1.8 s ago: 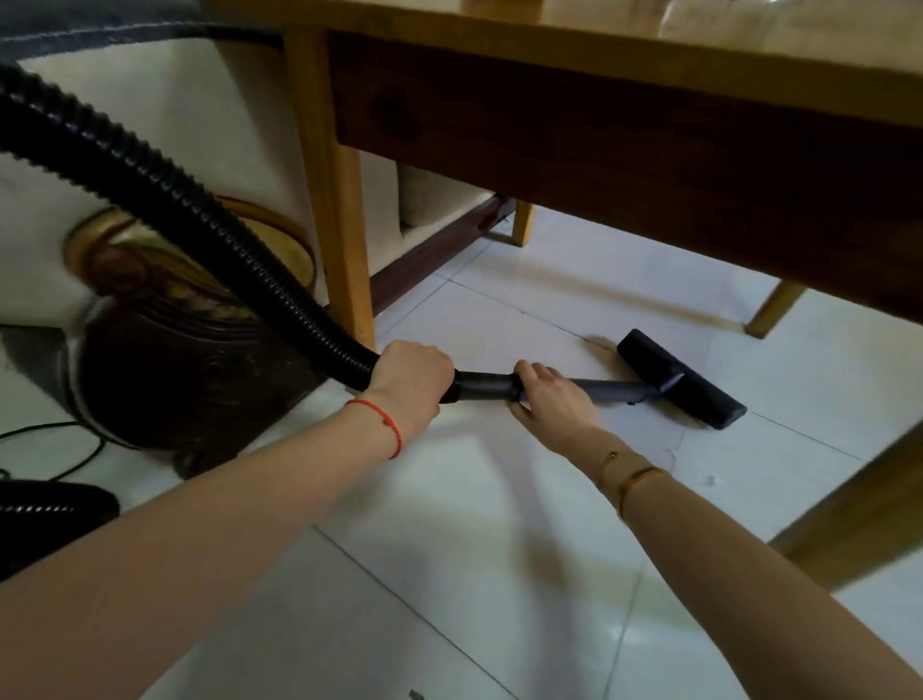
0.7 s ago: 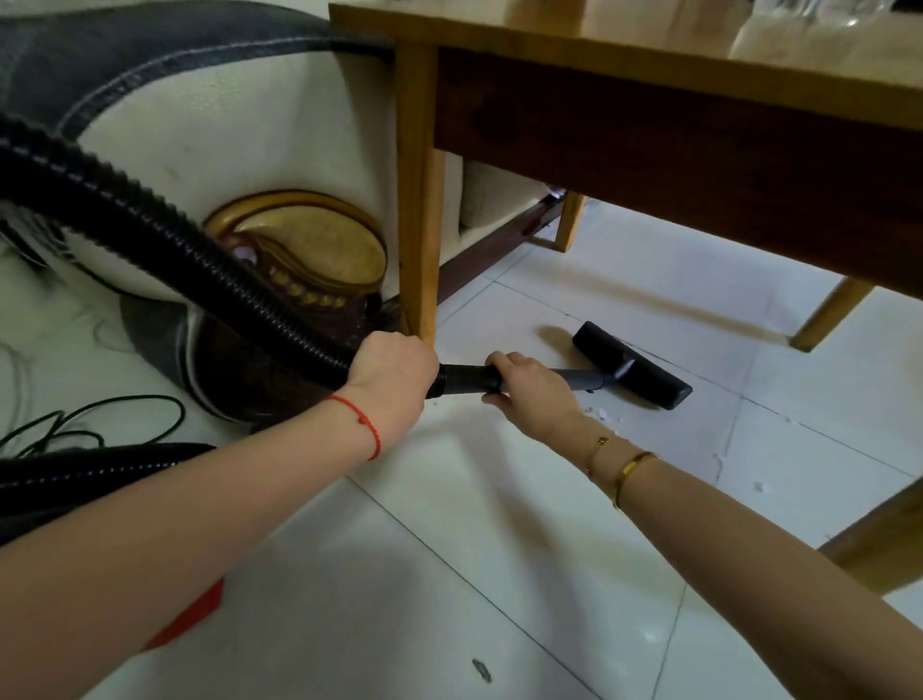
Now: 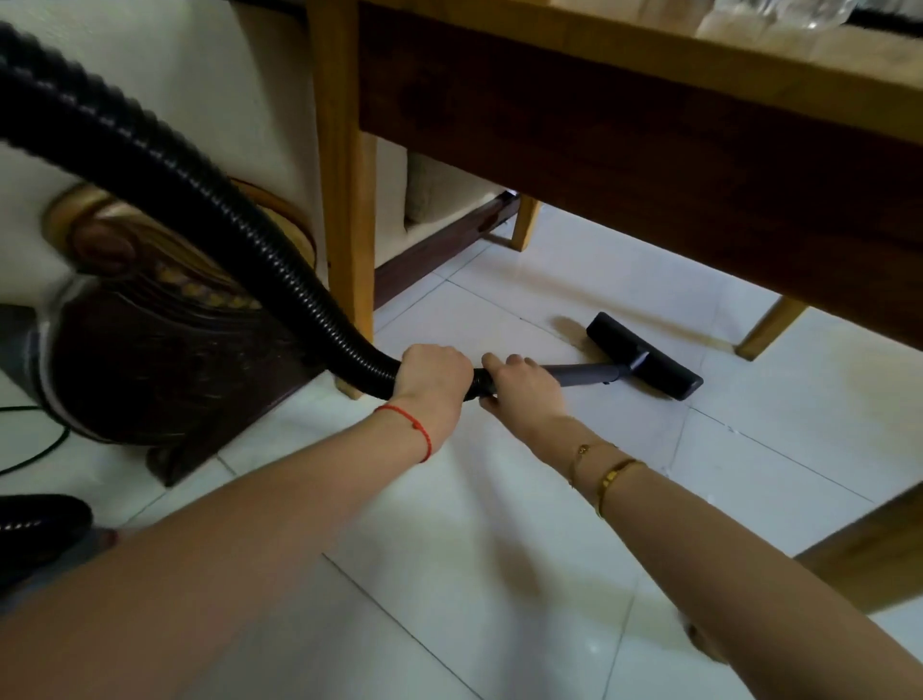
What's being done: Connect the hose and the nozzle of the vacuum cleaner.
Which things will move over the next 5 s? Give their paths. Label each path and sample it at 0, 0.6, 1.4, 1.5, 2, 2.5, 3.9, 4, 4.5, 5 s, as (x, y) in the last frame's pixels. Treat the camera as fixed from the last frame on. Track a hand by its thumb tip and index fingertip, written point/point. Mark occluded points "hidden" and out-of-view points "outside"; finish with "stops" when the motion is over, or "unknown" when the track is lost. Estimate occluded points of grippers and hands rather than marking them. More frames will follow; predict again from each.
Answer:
black vacuum hose with wand and floor nozzle: (580, 374) (644, 354) (453, 389) (433, 391) (471, 363) (526, 312) (510, 358) (539, 358) (649, 350) (587, 375)
left hand: (443, 376)/(448, 365) (548, 366)/(550, 358) (316, 414)/(318, 385) (277, 423)/(285, 386) (330, 388)/(328, 369) (432, 343)/(429, 326) (390, 380)/(382, 350) (422, 375)/(414, 349) (544, 360)/(540, 345) (457, 366)/(452, 341)
right hand: (483, 389)/(490, 366) (573, 378)/(573, 365) (364, 418)/(344, 395) (342, 422)/(326, 404) (372, 399)/(368, 377) (457, 346)/(459, 346) (415, 390)/(420, 373) (454, 382)/(452, 369) (577, 368)/(570, 357) (494, 377)/(488, 363)

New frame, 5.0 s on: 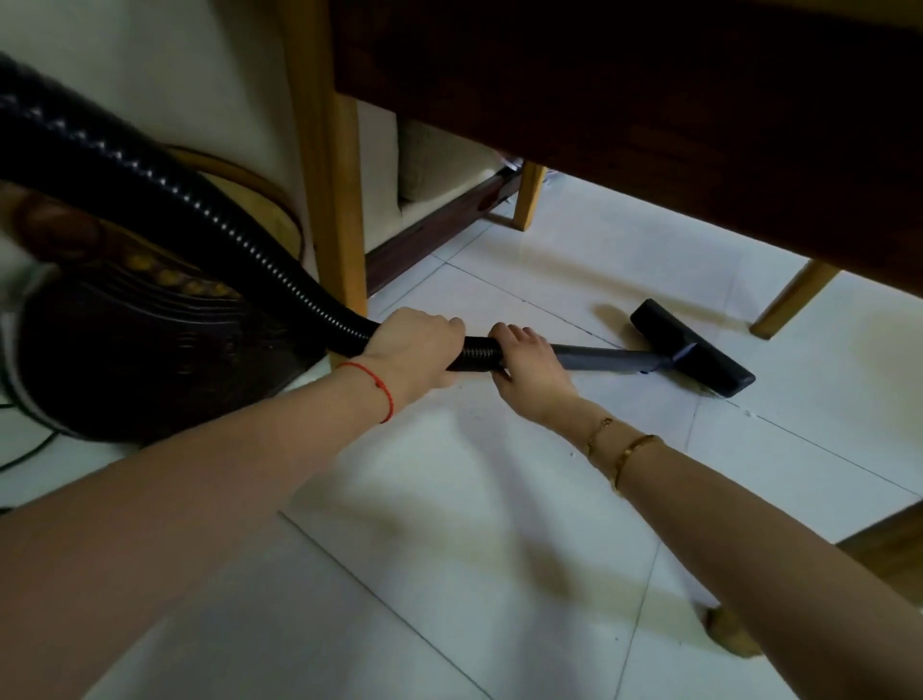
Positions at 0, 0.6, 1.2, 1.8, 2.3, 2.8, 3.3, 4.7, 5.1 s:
black vacuum hose with wand and floor nozzle: (597, 359) (603, 399) (754, 410) (630, 392) (545, 376) (645, 334) (643, 317) (494, 297) (528, 271)
left hand: (457, 353)/(451, 326) (428, 350)/(430, 322) (598, 392)/(598, 368) (481, 388)/(478, 364) (396, 396)/(392, 370) (536, 360)/(535, 344) (534, 345)/(532, 330) (395, 344)/(392, 323) (452, 318)/(449, 301)
right hand: (498, 364)/(491, 348) (475, 371)/(480, 351) (636, 404)/(636, 390) (519, 397)/(517, 379) (441, 400)/(437, 389) (566, 366)/(562, 354) (569, 352)/(561, 339) (436, 349)/(429, 336) (476, 317)/(470, 307)

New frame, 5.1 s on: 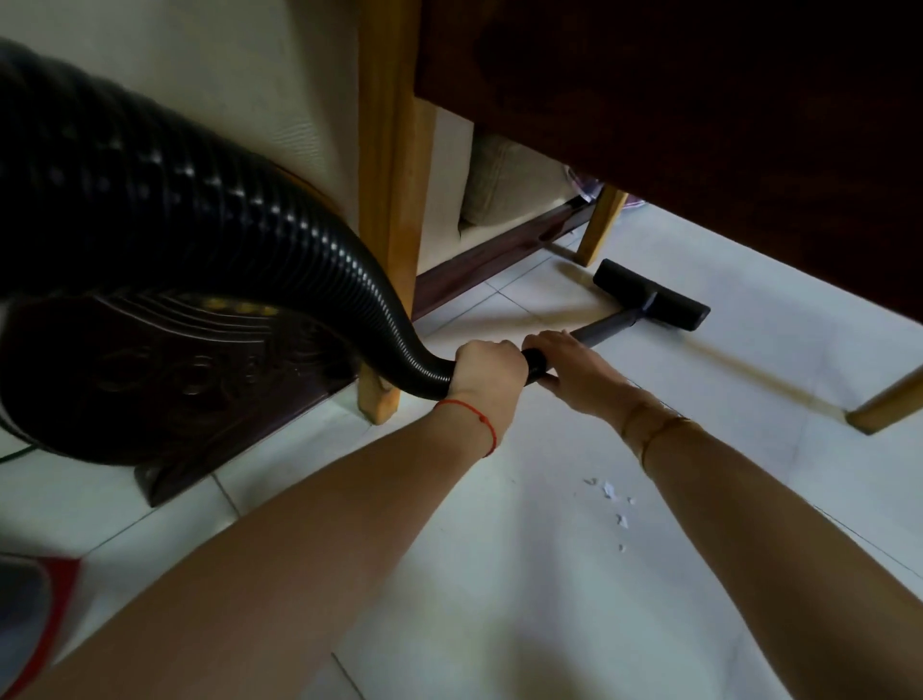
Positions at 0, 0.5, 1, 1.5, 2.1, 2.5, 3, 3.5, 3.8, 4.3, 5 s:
black vacuum hose with wand and floor nozzle: (601, 329) (540, 343) (408, 411) (357, 447) (547, 355) (650, 358) (651, 413) (613, 491) (713, 524) (880, 556) (730, 466)
left hand: (503, 373)/(502, 351) (413, 386)/(413, 359) (219, 479)/(223, 435) (100, 542)/(101, 488) (413, 388)/(409, 360) (525, 377)/(522, 352) (493, 419)/(489, 386) (395, 485)/(391, 432) (498, 485)/(493, 439) (665, 480)/(662, 450) (540, 432)/(544, 405)
right hand: (529, 371)/(524, 359) (461, 389)/(454, 378) (307, 469)/(285, 444) (234, 506)/(214, 475) (454, 397)/(448, 383) (551, 384)/(553, 366) (519, 426)/(523, 408) (431, 470)/(441, 442) (523, 483)/(532, 455) (690, 502)/(702, 479) (575, 448)/(583, 422)

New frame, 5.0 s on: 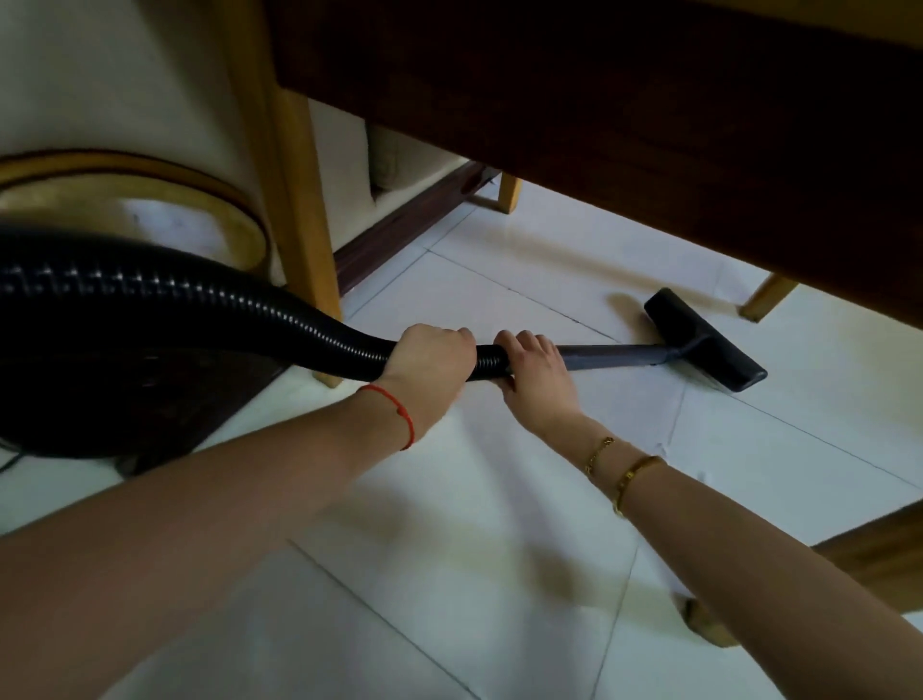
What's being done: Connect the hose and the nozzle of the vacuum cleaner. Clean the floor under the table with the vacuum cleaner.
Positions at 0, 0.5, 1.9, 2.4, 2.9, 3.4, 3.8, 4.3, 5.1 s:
black vacuum hose with wand and floor nozzle: (606, 357) (462, 283) (305, 354) (513, 230) (108, 436) hidden hidden outside hidden
left hand: (457, 357)/(458, 336) (284, 341)/(272, 314) unknown
right hand: (492, 367)/(497, 345) (332, 386)/(328, 349) outside/(172, 631) (448, 492)/(437, 428) unknown

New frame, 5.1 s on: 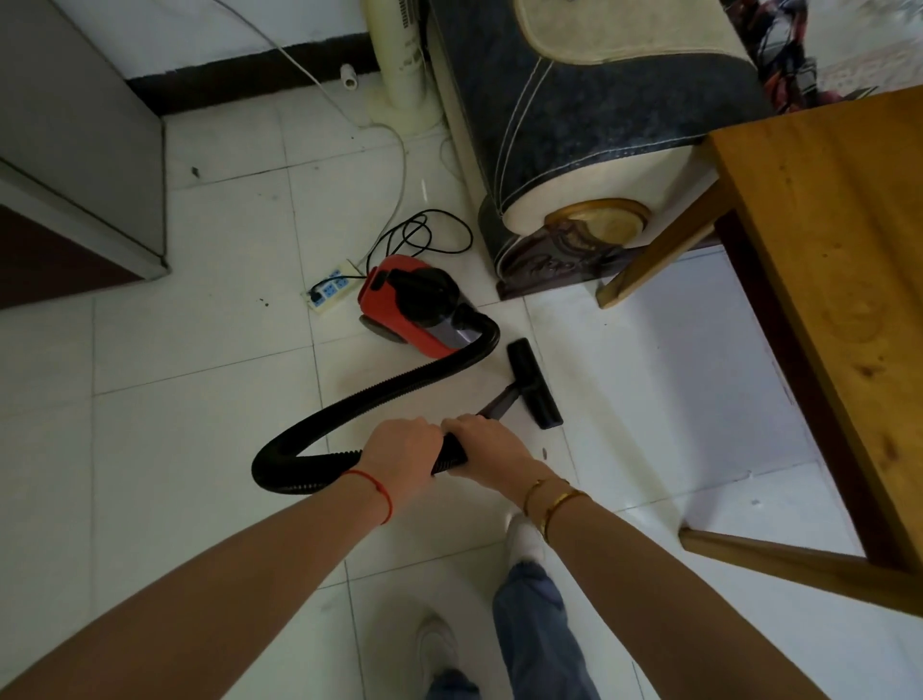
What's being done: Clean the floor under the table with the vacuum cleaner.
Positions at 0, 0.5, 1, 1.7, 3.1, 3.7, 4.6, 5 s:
black vacuum hose with wand and floor nozzle: (499, 404) (491, 481) (614, 424) (646, 428) (707, 631) (748, 634) outside outside
left hand: (432, 456)/(431, 435) (424, 537)/(424, 514) (562, 477)/(559, 460) (600, 486)/(594, 467) outside/(647, 687) outside/(697, 693) outside outside
right hand: (448, 464)/(445, 445) (437, 539)/(437, 520) (566, 482)/(565, 468) (595, 492)/(593, 475) (650, 694)/(647, 672) outside/(691, 680) outside outside

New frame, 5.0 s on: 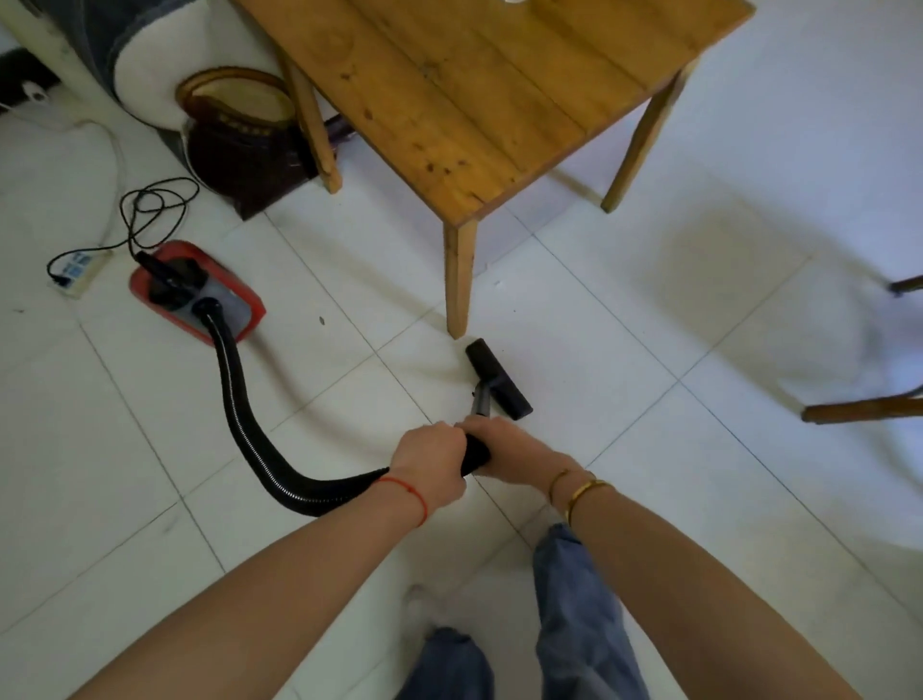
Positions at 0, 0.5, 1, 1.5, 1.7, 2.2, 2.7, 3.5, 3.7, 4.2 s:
black vacuum hose with wand and floor nozzle: (482, 401) (588, 283) (654, 197) (607, 239) (579, 273) (567, 305) (651, 211) (671, 179) (647, 207) (611, 237)
red and black vacuum cleaner body: (193, 293) (313, 227) (389, 181) (260, 295) stops
left hand: (452, 463)/(453, 443) (567, 331)/(563, 324) (642, 234)/(638, 232) (592, 285)/(581, 278) (563, 322)/(553, 317) (558, 364)/(548, 356) (647, 253)/(639, 248) (667, 217)/(655, 215) (650, 247)/(636, 247) (624, 287)/(608, 286)
right hand: (464, 461)/(458, 451) (572, 341)/(561, 331) (638, 249)/(630, 241) (591, 298)/(579, 291) (567, 334)/(553, 326) (561, 369)/(546, 360) (642, 274)/(631, 265) (660, 238)/(651, 233) (644, 264)/(633, 261) (616, 295)/(605, 293)

